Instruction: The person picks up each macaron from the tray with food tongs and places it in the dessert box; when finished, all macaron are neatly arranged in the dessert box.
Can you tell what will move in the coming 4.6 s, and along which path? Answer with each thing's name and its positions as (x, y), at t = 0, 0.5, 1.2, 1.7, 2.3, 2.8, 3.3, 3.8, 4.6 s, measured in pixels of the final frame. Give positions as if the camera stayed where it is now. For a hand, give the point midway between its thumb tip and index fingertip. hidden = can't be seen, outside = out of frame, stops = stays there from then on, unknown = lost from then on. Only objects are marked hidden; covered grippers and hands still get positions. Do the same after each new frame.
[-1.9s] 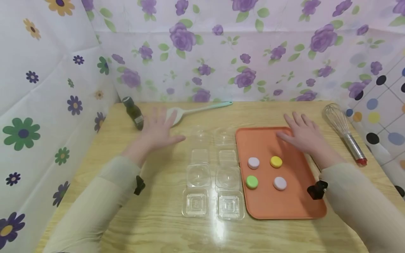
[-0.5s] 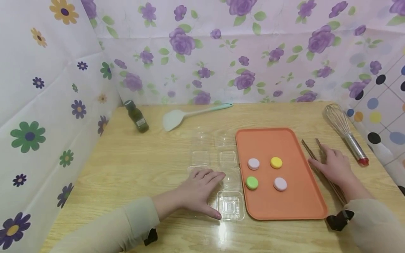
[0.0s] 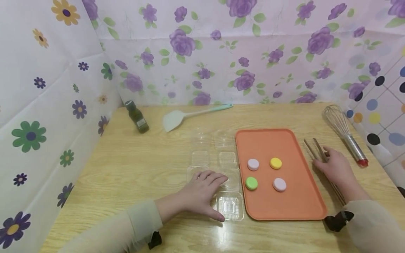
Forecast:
metal food tongs: (330, 174) (321, 164) (322, 178) (331, 188) (332, 189) (318, 185) (289, 190) (277, 195) (275, 195)
pale purple macaron: (280, 185) (280, 185) (280, 185) (280, 185) (279, 183) (266, 180) (241, 191) (231, 204) (230, 205)
right hand: (312, 152) (297, 152) (288, 170) (292, 182) (293, 186) (280, 182) (257, 191) (246, 201) (244, 202)

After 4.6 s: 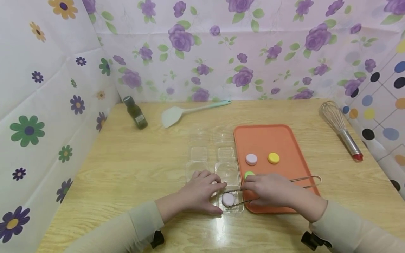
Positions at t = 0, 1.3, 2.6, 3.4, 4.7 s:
metal food tongs: (273, 189) (300, 178) (319, 170) (307, 161) (262, 150)
yellow macaron: (273, 158) (273, 158) (274, 158) (263, 149) (224, 150)
left hand: (221, 197) (218, 172) (220, 148) stops
right hand: (243, 196) (265, 175) (285, 163) (275, 155) (235, 152)

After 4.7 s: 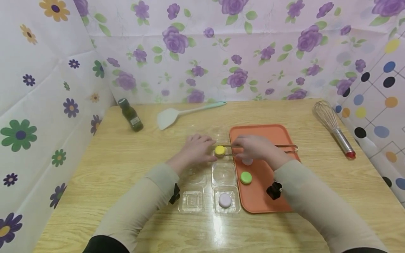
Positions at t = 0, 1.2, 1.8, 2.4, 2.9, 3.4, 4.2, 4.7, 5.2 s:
metal food tongs: (258, 150) (261, 149) (276, 149) (291, 159) (289, 163) (286, 157) (246, 147) (232, 147) (229, 148)
pale purple macaron: (247, 160) (247, 160) (247, 160) (247, 160) (247, 160) (244, 153) (209, 146) (197, 149) (195, 152)
left hand: (214, 149) (214, 146) (197, 143) (191, 146) stops
right hand: (231, 152) (234, 151) (247, 149) (261, 157) (259, 162) (255, 156) (220, 148) (208, 150) (206, 152)

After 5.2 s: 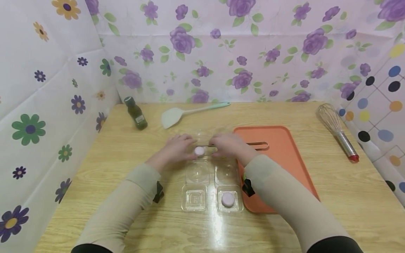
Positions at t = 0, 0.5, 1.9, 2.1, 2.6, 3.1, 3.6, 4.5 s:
metal food tongs: (233, 148) (233, 149) (253, 147) (262, 150) (278, 157) (290, 164) (297, 173) (295, 178)
left hand: (195, 148) (195, 148) (195, 147) (193, 151) (188, 166) (188, 184) (190, 193) (191, 195)
right hand: (210, 152) (209, 151) (227, 146) (235, 149) (249, 154) (260, 161) (265, 170) (264, 178)

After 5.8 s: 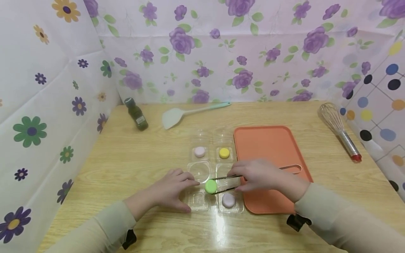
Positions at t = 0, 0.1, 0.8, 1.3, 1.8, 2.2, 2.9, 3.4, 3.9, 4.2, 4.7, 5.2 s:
metal food tongs: (254, 179) (251, 181) (237, 184) (239, 183) (242, 183) (251, 180) (295, 162) (313, 159) (324, 165) (328, 169) (327, 173) (328, 173)
green macaron: (211, 186) (208, 190) (197, 197) (200, 197) stops
left hand: (193, 195) (193, 195) (194, 195) (194, 195) (194, 195) (194, 195) (195, 189) (195, 185) (195, 183) (194, 182) (193, 179) (200, 170)
right hand: (230, 182) (227, 186) (214, 191) (215, 192) (218, 190) (225, 184) (265, 153) (286, 144) (298, 145) (305, 147) (308, 150) (290, 145)

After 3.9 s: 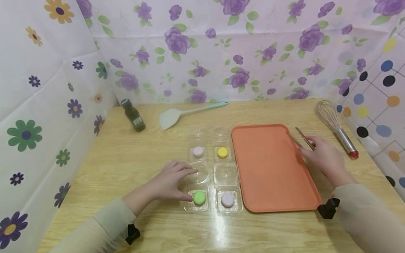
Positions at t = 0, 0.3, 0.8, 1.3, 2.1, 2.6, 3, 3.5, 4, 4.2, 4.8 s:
metal food tongs: (321, 162) (325, 166) (324, 171) stops
clear plastic dessert box lid: (226, 174) (226, 174) (226, 174) (226, 174) (226, 174) (226, 174) (225, 174) (225, 168) (224, 166) (223, 164) (221, 163)
left hand: (193, 183) (192, 182) (191, 179) (197, 170) (212, 168) (214, 169) (214, 169) (214, 165) (216, 164) stops
right hand: (296, 143) (303, 145) (306, 148) (288, 144) (235, 169) (231, 172) (232, 173) (234, 167) (232, 165) (233, 160) (228, 157)

